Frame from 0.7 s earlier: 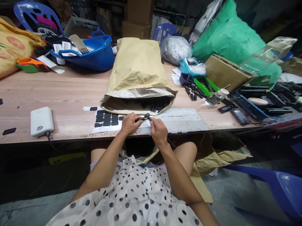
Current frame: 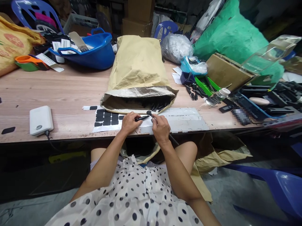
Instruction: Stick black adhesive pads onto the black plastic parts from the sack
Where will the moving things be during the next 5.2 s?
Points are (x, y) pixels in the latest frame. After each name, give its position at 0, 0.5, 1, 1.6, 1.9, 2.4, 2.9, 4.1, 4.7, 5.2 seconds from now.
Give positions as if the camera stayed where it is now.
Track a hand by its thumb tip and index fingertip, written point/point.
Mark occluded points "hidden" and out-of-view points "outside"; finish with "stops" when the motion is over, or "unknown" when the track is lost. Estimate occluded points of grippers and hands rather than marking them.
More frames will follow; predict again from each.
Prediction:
black plastic part: hidden hidden hidden hidden (137, 109) (139, 118) (141, 118) (139, 114) (140, 146) hidden
left hand: (140, 121)/(141, 118) (137, 119)/(138, 120) (139, 150)/(139, 150) (140, 100)/(139, 102) (136, 111)/(135, 110) (140, 119)/(140, 117) (142, 119)/(142, 117) (135, 111)/(137, 119) (138, 146)/(136, 152) (144, 111)/(143, 110)

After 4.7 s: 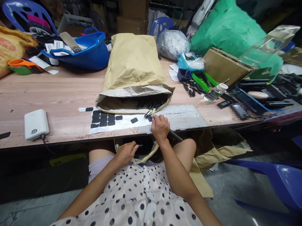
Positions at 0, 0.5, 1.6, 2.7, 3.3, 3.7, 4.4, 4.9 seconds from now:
black plastic part: hidden (138, 108) (139, 118) (135, 111) (140, 120) hidden hidden hidden
left hand: (137, 146)/(135, 151) (141, 110)/(140, 109) (139, 119)/(140, 118) (132, 111)/(132, 118) (137, 123)/(138, 126) (132, 148)/(131, 150) (149, 104)/(146, 105) (134, 120)/(133, 119)

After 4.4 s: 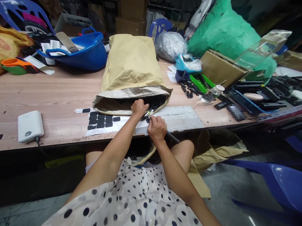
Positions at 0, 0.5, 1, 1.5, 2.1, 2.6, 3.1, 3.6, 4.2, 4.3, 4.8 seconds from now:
small hammer with dark handle: (161, 129) (161, 129) (160, 130) (156, 133) (161, 129) stops
black plastic part: hidden (135, 118) (138, 120) (136, 121) (137, 116) (137, 118) (136, 146) hidden hidden hidden hidden
black plastic part: hidden hidden hidden hidden hidden hidden hidden hidden (138, 107) (135, 108) (137, 117)
left hand: (147, 105)/(144, 106) (132, 121)/(131, 120) (137, 122)/(138, 121) (138, 122)/(138, 121) (133, 117)/(135, 119) (132, 115)/(132, 121) (132, 148)/(134, 148) (146, 104)/(144, 105) (137, 109)/(137, 107) (133, 111)/(134, 109) (136, 120)/(138, 117)
right hand: (151, 120)/(150, 117) (151, 120)/(150, 117) (152, 121)/(148, 117) (148, 123)/(143, 119) (151, 120)/(149, 118) (149, 122)/(147, 118) (148, 122)/(147, 118) (148, 122)/(146, 119) (148, 122)/(147, 118) (147, 122)/(147, 119) (153, 120)/(149, 116)

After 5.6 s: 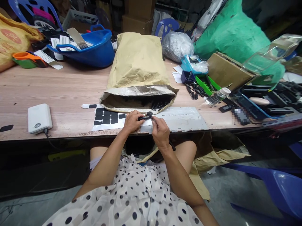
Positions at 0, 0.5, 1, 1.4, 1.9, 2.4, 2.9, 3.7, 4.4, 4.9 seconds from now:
black plastic part: (143, 118) (143, 117) (137, 111) (141, 148) hidden hidden hidden hidden hidden hidden
left hand: (143, 120)/(145, 117) (143, 119)/(143, 117) (137, 113)/(138, 113) (137, 149)/(140, 148) (151, 112)/(149, 113) (151, 109)/(151, 106) (137, 118)/(138, 116) (143, 122)/(144, 119) (140, 117)/(138, 114) (134, 112)/(135, 112)

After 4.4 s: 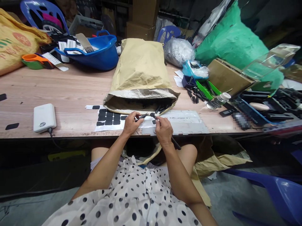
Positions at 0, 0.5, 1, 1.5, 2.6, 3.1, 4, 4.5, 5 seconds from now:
black plastic part: hidden hidden hidden hidden (143, 120) (142, 121) (139, 117) (138, 146) hidden
left hand: (142, 119)/(140, 116) (136, 113)/(137, 113) (134, 147)/(135, 150) (146, 136)/(142, 139) (142, 122)/(143, 120) (143, 122)/(144, 121) (141, 119)/(139, 120) (138, 147)/(138, 146) (147, 133)/(143, 138)

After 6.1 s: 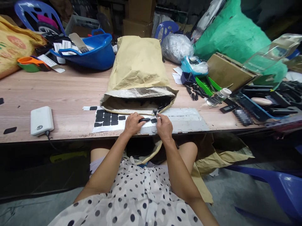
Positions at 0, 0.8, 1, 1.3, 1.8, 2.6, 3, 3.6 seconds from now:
small hammer with dark handle: (165, 127) (164, 132) (160, 133) (165, 129) (163, 130) stops
black plastic part: (144, 120) (144, 119) (142, 119) (144, 118) (140, 114) (136, 150) hidden hidden
left hand: (143, 121)/(144, 119) (144, 121)/(145, 120) (145, 121)/(144, 120) (144, 119)/(143, 119) (137, 112)/(139, 119) (136, 151)/(136, 152) (144, 137)/(142, 142) (142, 106)/(142, 106)
right hand: (158, 118)/(155, 115) (155, 121)/(152, 117) (152, 122)/(148, 118) (156, 119)/(153, 116) (154, 121)/(152, 119) stops

